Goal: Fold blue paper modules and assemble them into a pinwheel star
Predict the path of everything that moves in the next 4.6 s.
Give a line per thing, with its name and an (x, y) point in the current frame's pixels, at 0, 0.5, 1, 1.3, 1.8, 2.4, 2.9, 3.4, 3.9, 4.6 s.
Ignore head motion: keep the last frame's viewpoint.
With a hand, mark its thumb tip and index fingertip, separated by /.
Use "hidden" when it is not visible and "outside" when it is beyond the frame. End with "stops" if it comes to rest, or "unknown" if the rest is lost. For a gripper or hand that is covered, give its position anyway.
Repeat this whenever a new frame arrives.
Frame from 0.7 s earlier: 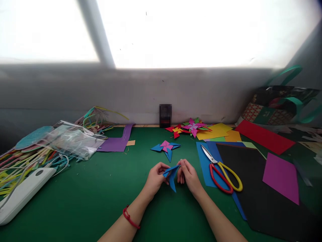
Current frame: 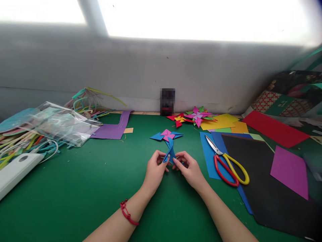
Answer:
folded blue paper module: (170, 153) (170, 154) (171, 152) (173, 153) (173, 154) (181, 156) (172, 161) (168, 156) stops
left hand: (170, 156)/(167, 158) (173, 158)/(174, 160) (170, 156)/(170, 152) (170, 157)/(173, 155) (169, 157)/(169, 155) (178, 165)/(179, 155) (174, 160)/(173, 156) (167, 154)/(167, 150) (168, 156)/(169, 153) (170, 156)/(171, 152)
right hand: (175, 160)/(175, 159) (182, 153)/(181, 153) (178, 156)/(181, 147) (181, 153)/(179, 159) (181, 155)/(179, 161) (189, 149)/(188, 152) (182, 154)/(181, 144) (177, 163)/(172, 156) (174, 165)/(171, 162) (179, 161)/(172, 160)

